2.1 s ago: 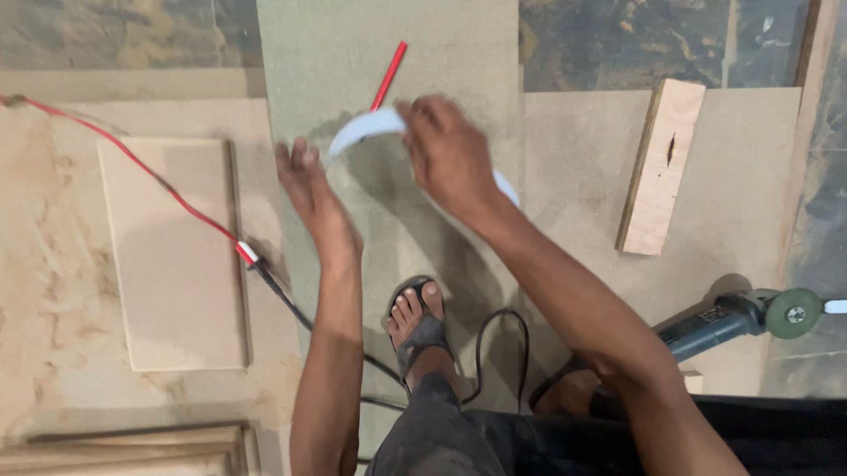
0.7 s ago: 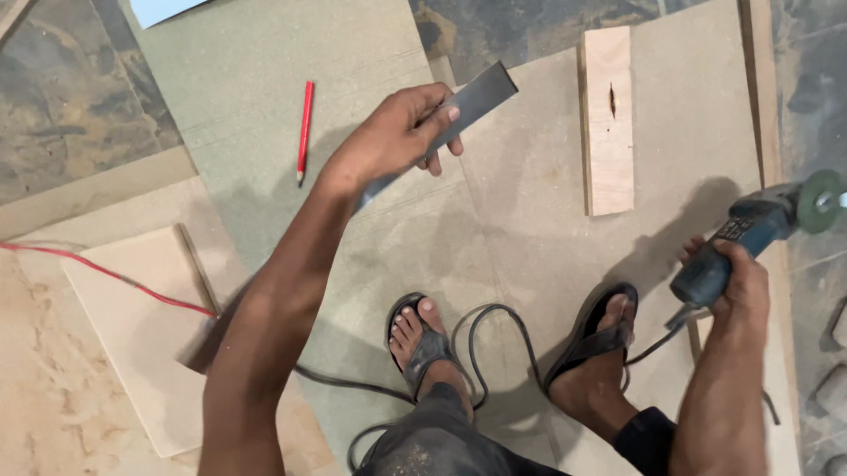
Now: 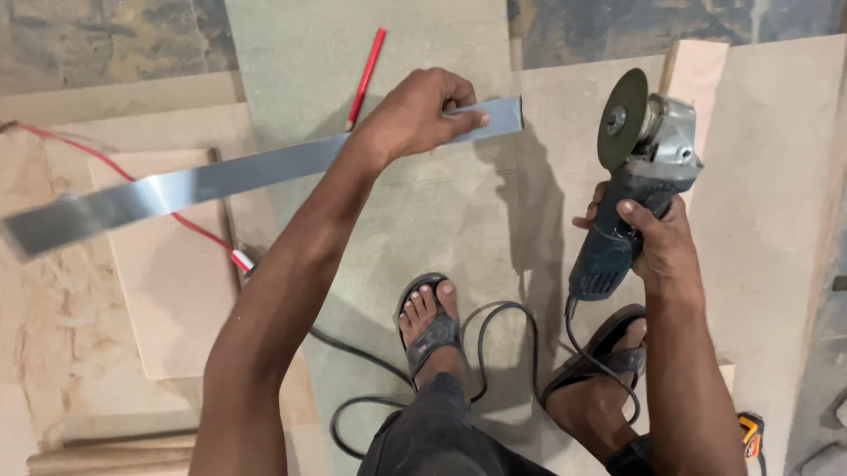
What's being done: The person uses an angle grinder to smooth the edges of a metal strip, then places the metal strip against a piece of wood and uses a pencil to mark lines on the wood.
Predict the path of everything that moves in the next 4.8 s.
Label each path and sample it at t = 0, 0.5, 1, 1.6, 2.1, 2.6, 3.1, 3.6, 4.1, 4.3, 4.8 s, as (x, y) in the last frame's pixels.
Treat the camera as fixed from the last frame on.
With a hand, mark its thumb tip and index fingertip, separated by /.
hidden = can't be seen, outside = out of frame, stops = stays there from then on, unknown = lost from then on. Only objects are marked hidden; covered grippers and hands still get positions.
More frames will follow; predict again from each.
metal strip with pale blue film: (285, 164) (265, 194) (269, 200) (280, 210) (271, 209) (274, 206) (268, 206) (265, 207) (271, 196) (270, 202) (270, 234)
angle grinder with green disc: (635, 192) (579, 169) (545, 153) (511, 169) (517, 168) (520, 165) (527, 178) (525, 170) (521, 172) (526, 177) (532, 164)
left hand: (484, 120)/(459, 122) (441, 104)/(433, 110) (435, 103)/(424, 115) (436, 102)/(428, 113) (438, 109)/(427, 123) (437, 121)/(426, 133) (419, 108)/(408, 124) (437, 125)/(422, 136) (426, 102)/(418, 116) (419, 98)/(409, 117) (423, 120)/(409, 135)
right hand: (620, 204)/(613, 183) (581, 177)/(583, 168) (541, 198)/(570, 154) (512, 214)/(545, 176) (516, 206)/(548, 169) (518, 203)/(551, 164) (521, 211)/(555, 174) (521, 201)/(557, 164) (526, 204)/(559, 166) (528, 204)/(560, 165) (534, 192)/(575, 153)

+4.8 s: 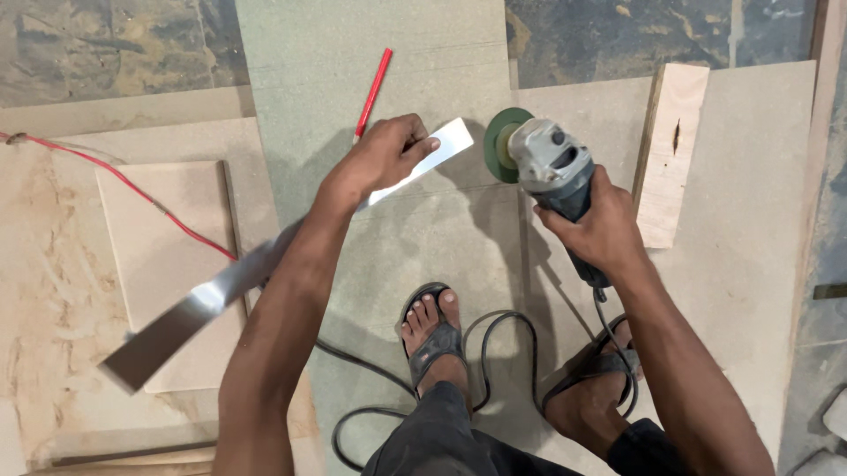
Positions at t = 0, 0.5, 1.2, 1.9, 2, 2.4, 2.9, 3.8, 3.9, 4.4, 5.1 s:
metal strip with pale blue film: (282, 245) (369, 238) (242, 249) (288, 203) (295, 202) (303, 211) (305, 213) (305, 221) (304, 221) (289, 215) (309, 222)
angle grinder with green disc: (561, 185) (579, 188) (557, 201) (532, 207) (529, 208) (526, 205) (526, 203) (525, 204) (525, 205) (525, 212) (535, 219)
left hand: (438, 140)/(422, 154) (412, 134)/(438, 154) (360, 140)/(336, 146) (418, 157)/(415, 156) (426, 154)/(426, 153) (433, 159)/(432, 163) (434, 163)/(430, 168) (430, 169)/(429, 172) (431, 169)/(429, 173) (414, 142)/(419, 143) (433, 174)/(431, 177)
right hand: (541, 214)/(580, 179) (555, 209)/(588, 176) (536, 232)/(564, 188) (516, 234)/(544, 199) (516, 236)/(542, 201) (516, 234)/(542, 200) (516, 232)/(541, 195) (515, 232)/(543, 196) (516, 233)/(542, 198) (513, 242)/(536, 204) (534, 235)/(521, 219)

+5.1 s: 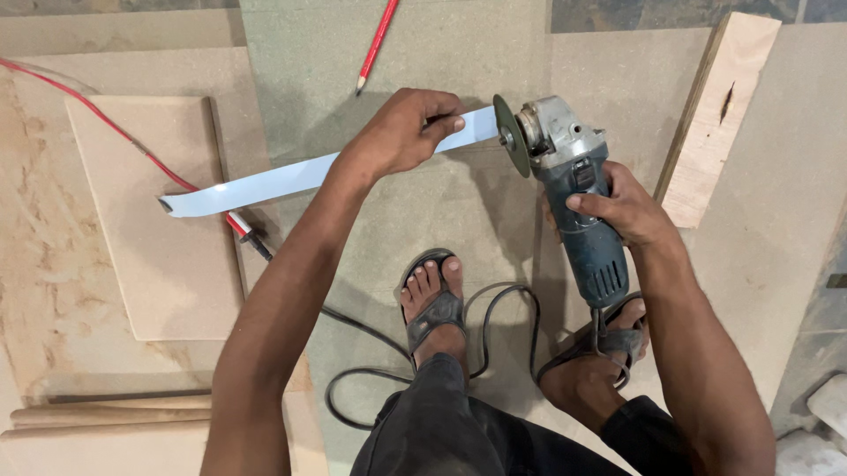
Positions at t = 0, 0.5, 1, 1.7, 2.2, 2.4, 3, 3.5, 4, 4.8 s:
metal strip with pale blue film: (318, 171) (310, 160) (278, 225) (303, 215) (293, 217) (293, 208) (316, 335) (330, 242) (331, 235) (352, 238)
angle grinder with green disc: (574, 185) (579, 191) (589, 182) (564, 188) (555, 186) (554, 187) (584, 180) (586, 192) (576, 197) (726, 143)
left hand: (463, 123)/(460, 126) (461, 97)/(466, 96) (443, 115)/(446, 116) (441, 133)/(436, 137) (446, 138)/(442, 143) (437, 120)/(434, 124) (424, 147)/(413, 137) (447, 177)/(434, 152) (448, 166)/(429, 145) (436, 139)/(437, 145)
right hand: (571, 205)/(558, 181) (572, 210)/(564, 188) (578, 204)/(583, 181) (559, 221)/(584, 184) (550, 218)/(573, 181) (549, 222)/(574, 182) (570, 213)/(595, 174) (580, 224)/(590, 185) (563, 228)/(572, 194) (729, 159)/(705, 141)

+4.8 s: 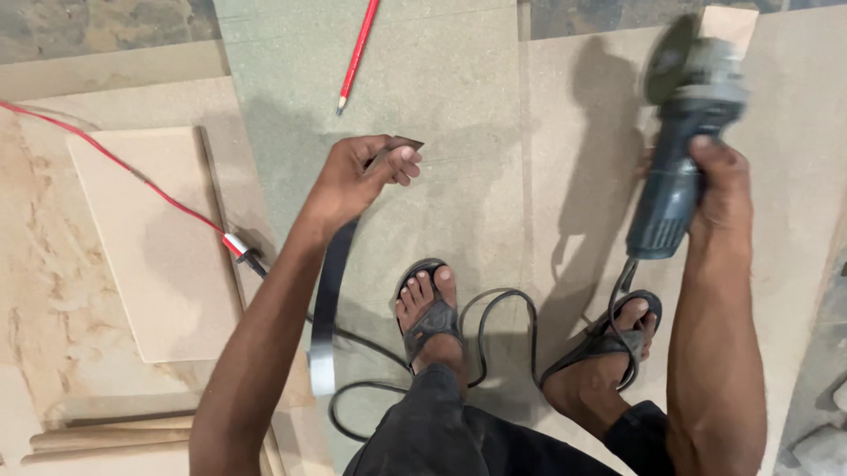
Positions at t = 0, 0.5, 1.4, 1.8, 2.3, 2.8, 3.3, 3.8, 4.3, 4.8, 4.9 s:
metal strip with pale blue film: (337, 251) (350, 266) (370, 222) (385, 183) (403, 138) (419, 140) (427, 138) stops
angle grinder with green disc: (688, 132) (771, 189) (753, 200) (747, 203) stops
left hand: (410, 150)/(414, 156) (434, 145)/(433, 145) (422, 106)/(407, 112) unknown
right hand: (694, 147)/(672, 133) (807, 198)/(740, 187) (723, 216)/(763, 213) (434, 193)/(457, 118) (479, 153)/(491, 152) (479, 146)/(479, 119) (421, 184)/(407, 141) (514, 149)/(541, 142) (491, 165)/(512, 163) (537, 161)/(560, 153) (541, 161)/(566, 154)

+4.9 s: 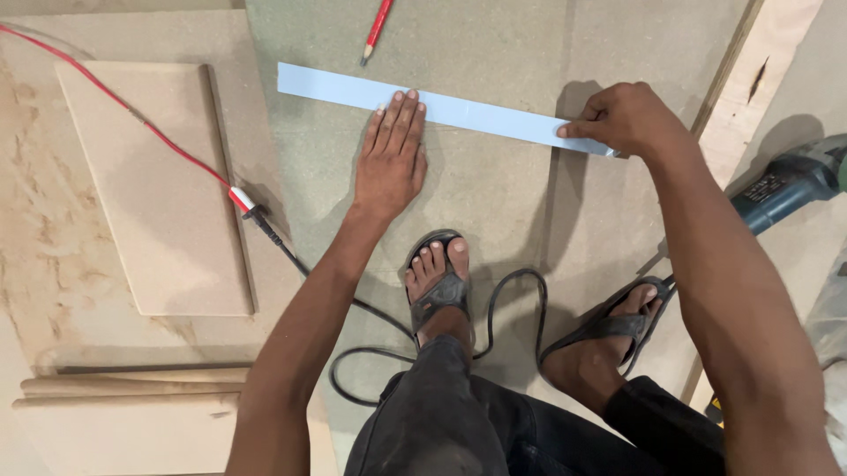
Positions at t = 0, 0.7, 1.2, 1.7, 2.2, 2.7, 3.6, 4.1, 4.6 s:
metal strip with pale blue film: (447, 111) (448, 109) (431, 123) (433, 124) (446, 116) (453, 118) (421, 130) (423, 129) (431, 115)
left hand: (419, 150)/(419, 104) (418, 150)/(417, 105) (525, 151)/(583, 104) (616, 174)/(695, 176) (503, 158)/(517, 113) (464, 172)/(461, 120) (387, 171)/(372, 127) (399, 171)/(383, 124) (416, 159)/(402, 115)
right hand: (564, 138)/(590, 133) (577, 133)/(595, 120) (564, 136)/(581, 122) (578, 132)/(589, 130) (576, 129)/(599, 114) (501, 135)/(509, 87) (458, 150)/(456, 111) (457, 153)/(440, 110) (462, 137)/(449, 100)

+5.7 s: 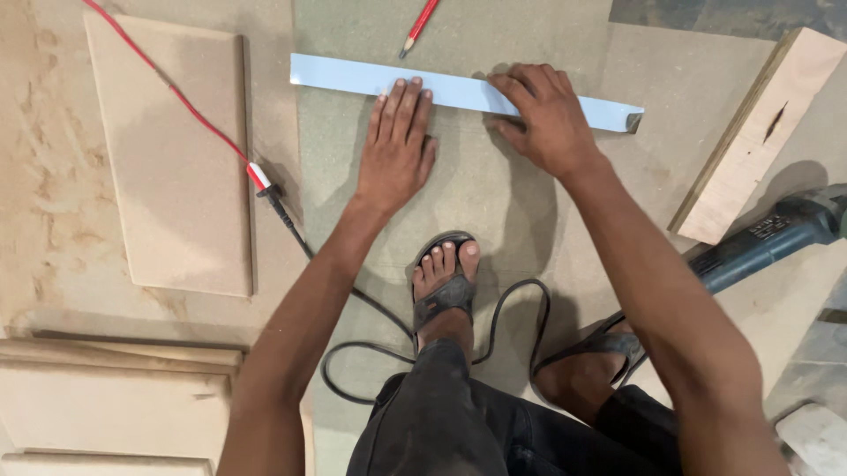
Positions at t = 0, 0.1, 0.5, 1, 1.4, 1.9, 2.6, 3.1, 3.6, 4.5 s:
metal strip with pale blue film: (466, 94) (466, 89) (484, 84) (494, 76) (520, 90) (515, 101) (491, 93) (477, 93) (474, 99) (459, 103)
left hand: (431, 139)/(422, 88) (435, 140)/(428, 90) (516, 146)/(525, 96) (597, 157)/(616, 105) (576, 148)/(590, 98) (492, 153)/(498, 107) (409, 150)/(404, 102) (435, 149)/(421, 99) (427, 148)/(412, 98) (308, 92)/(298, 95)
right hand: (494, 126)/(493, 80) (503, 128)/(513, 69) (621, 131)/(628, 83) (634, 128)/(643, 87) (669, 123)/(677, 86) (666, 110)/(667, 70) (638, 107)/(646, 72) (578, 123)/(616, 65) (482, 130)/(490, 70) (383, 161)/(373, 106)

